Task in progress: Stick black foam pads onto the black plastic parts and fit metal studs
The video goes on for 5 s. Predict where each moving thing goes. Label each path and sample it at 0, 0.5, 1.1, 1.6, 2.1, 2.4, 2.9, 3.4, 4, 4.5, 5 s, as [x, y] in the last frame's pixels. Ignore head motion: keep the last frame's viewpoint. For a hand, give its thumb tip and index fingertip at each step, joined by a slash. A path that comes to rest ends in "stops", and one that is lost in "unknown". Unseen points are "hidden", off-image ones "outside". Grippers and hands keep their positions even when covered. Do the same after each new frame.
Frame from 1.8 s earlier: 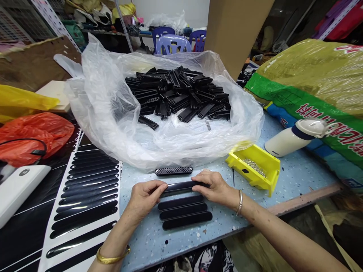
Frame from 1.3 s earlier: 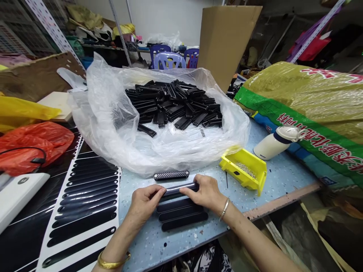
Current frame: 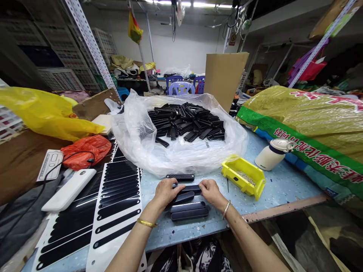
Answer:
black plastic part with foam pad: [189, 188] [184, 191] [190, 196] stops
black foam pad strip: [118, 221] [118, 221] [118, 221] [118, 221] [122, 222] [118, 229] [125, 226] [119, 237] [143, 200] [159, 213] [171, 190]
white backing sheet of black foam pads: [118, 210] [118, 210] [118, 210] [127, 215] [133, 216] [134, 213] [131, 215] [132, 216] [133, 205] stops
left hand: [184, 185]/[179, 186] [160, 191]/[159, 203] [141, 204]/[142, 210] [95, 226]/[98, 231] [106, 210]/[107, 214] [106, 211]/[106, 217] [110, 212]/[109, 222] [110, 214]/[110, 224] [112, 208]/[113, 219] [144, 208]/[144, 218] [154, 188]/[153, 193]
right hand: [200, 184]/[199, 192] [197, 183]/[200, 194] [208, 186]/[205, 186] [138, 232]/[134, 231] [133, 222]/[131, 218] [125, 223]/[123, 215] [114, 231]/[117, 220] [117, 209]/[126, 217] [174, 186]/[173, 184] [178, 211]/[170, 214] [191, 189]/[188, 184]

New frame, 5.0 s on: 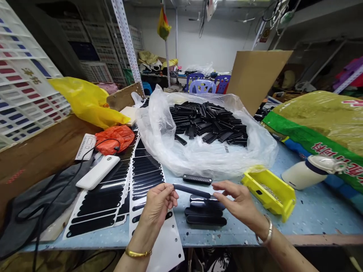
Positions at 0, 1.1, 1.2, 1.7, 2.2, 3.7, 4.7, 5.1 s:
black plastic part with textured face: [197, 180] [196, 180] [199, 185] [200, 188] [199, 189] [197, 187] [200, 188] [200, 188]
black foam pad strip: [192, 191] [198, 176] [201, 179] [199, 181] [198, 181] [202, 181] [205, 182] [205, 181]
left hand: [176, 185]/[174, 190] [186, 183]/[188, 180] [187, 186]/[189, 183] [188, 188]/[189, 183] [189, 188]/[189, 183] [192, 179]/[190, 183] stops
right hand: [213, 194]/[210, 188] [208, 181]/[206, 181] [211, 185]/[207, 184] [212, 188]/[208, 188] [211, 189]/[209, 190] [210, 189]/[212, 193] [210, 190]/[208, 189] [211, 191]/[208, 185]

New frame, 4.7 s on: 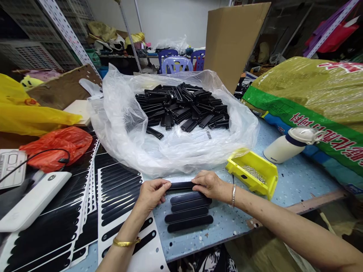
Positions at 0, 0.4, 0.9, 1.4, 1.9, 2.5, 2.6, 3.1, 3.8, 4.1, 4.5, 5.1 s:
thin black pin tool: [233, 179] [233, 179] [233, 179] [233, 179] [233, 179] [233, 179] [233, 179] [233, 179] [233, 179] [233, 180] [231, 180] [221, 184]
left hand: [172, 183]/[171, 184] [171, 183]/[171, 185] [170, 182]/[172, 186] [181, 186]/[180, 182] [181, 189]/[185, 186] [184, 186]/[185, 185] [183, 186]/[185, 182] [182, 186]/[185, 174] [180, 190]/[186, 175] [179, 190]/[187, 180] [176, 187]/[183, 186] [176, 189]/[183, 186]
right hand: [192, 188]/[191, 187] [193, 189]/[190, 183] [188, 185]/[195, 177] [205, 181]/[202, 178] [207, 184]/[204, 183] [187, 186]/[190, 179] [187, 183]/[189, 182] [188, 177]/[195, 184] [191, 172]/[196, 182] [225, 180]/[228, 185] [232, 185]/[230, 190] [223, 183]/[221, 187]

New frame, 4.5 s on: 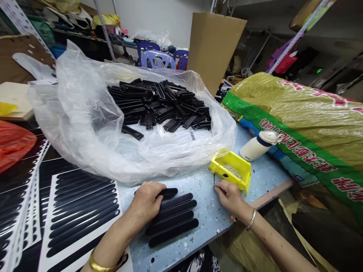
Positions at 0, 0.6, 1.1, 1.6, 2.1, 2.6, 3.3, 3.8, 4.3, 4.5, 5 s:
black plastic part with textured face: [161, 193] [161, 194] [159, 194] [162, 188] [163, 199] [164, 217] [169, 237] [176, 255] [175, 260] [175, 256] [174, 262]
black foam pad strip: [161, 192] [161, 193] [159, 193] [162, 187] [163, 198] [164, 216] [169, 236] [176, 254] [175, 258] [175, 254] [174, 261]
thin black pin tool: [214, 180] [205, 185] [205, 184] [207, 185] stops
left hand: [159, 194]/[168, 192] [160, 196]/[168, 192] [156, 197]/[161, 192] [159, 192]/[161, 192] [163, 205]/[163, 197] [168, 224]/[174, 208] [175, 245]/[177, 230] [178, 211]/[166, 238] [165, 212]/[163, 242] [161, 209]/[162, 235] [167, 213]/[161, 245]
right hand: [216, 185]/[214, 190] [208, 184]/[205, 188] [206, 183]/[202, 182] [183, 182]/[181, 170] [178, 181]/[172, 177] [175, 198]/[166, 188] [181, 203]/[177, 213] [175, 208]/[177, 225] [175, 206]/[173, 226] [173, 203]/[172, 222] [173, 208]/[176, 226]

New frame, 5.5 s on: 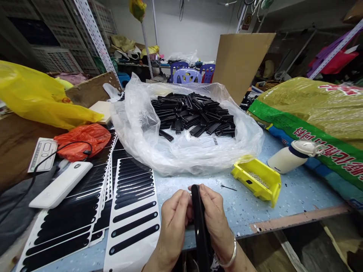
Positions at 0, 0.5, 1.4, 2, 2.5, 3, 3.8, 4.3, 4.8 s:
black plastic part with foam pad: [200, 201] [200, 201] [200, 201] [200, 201] [200, 201] [200, 201] [200, 201] [200, 201] [199, 214]
black plastic part with textured face: [200, 225] [202, 224] [203, 227] [210, 212] [209, 212] [205, 219] [193, 182] [197, 190] [197, 190]
black foam pad strip: [200, 224] [202, 223] [203, 226] [210, 211] [209, 211] [206, 218] [193, 181] [197, 189] [197, 189]
left hand: [191, 193]/[189, 212] [198, 198]/[196, 217] [204, 208]/[199, 231] [210, 214]/[207, 234] [209, 209]/[202, 229] [207, 229]/[204, 211] [192, 187]/[193, 185] [183, 186]/[184, 184] unknown
right hand: [199, 185]/[193, 199] [201, 186]/[190, 192] [205, 185]/[198, 200] [216, 177]/[208, 190] [220, 179]/[209, 183] [222, 205]/[212, 196] [202, 174]/[204, 183] [217, 182]/[221, 193] [219, 202]/[212, 205]

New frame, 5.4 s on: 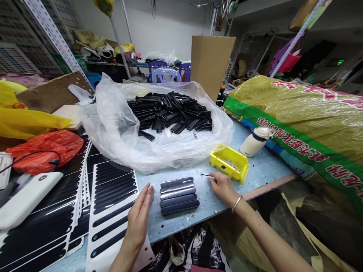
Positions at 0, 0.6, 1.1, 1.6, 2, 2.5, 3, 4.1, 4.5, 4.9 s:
black plastic part with foam pad: [178, 187] [178, 187] [178, 187] [179, 188] [178, 188] [178, 189] [176, 179] [173, 189] stops
black plastic part with foam pad: [178, 193] [178, 193] [178, 193] [179, 194] [179, 194] [179, 195] [176, 183] [172, 183] stops
black plastic part with foam pad: [179, 200] [179, 200] [178, 200] [180, 200] [180, 201] [180, 201] [176, 186] [171, 176] stops
black plastic part with foam pad: [180, 208] [180, 208] [179, 206] [181, 205] [181, 204] [181, 204] [177, 188] [170, 170] stops
black plastic part with textured face: [177, 182] [177, 182] [178, 182] [178, 183] [178, 183] [177, 183] [175, 175] [175, 194] [176, 194] [178, 192]
left hand: [149, 194]/[149, 183] [156, 189]/[158, 178] [172, 210]/[164, 176] [166, 215]/[167, 179] [163, 216]/[166, 181] [160, 216]/[166, 184] [163, 190]/[158, 174] [156, 166]/[162, 185] [157, 165]/[162, 187] [165, 176]/[161, 187]
right hand: [209, 178]/[207, 177] [199, 178]/[194, 177] [190, 190]/[191, 174] [192, 217]/[188, 178] [196, 217]/[189, 182] [196, 215]/[189, 181] [190, 187]/[188, 176] [178, 162]/[182, 180] [178, 162]/[184, 178] [180, 167]/[187, 177]

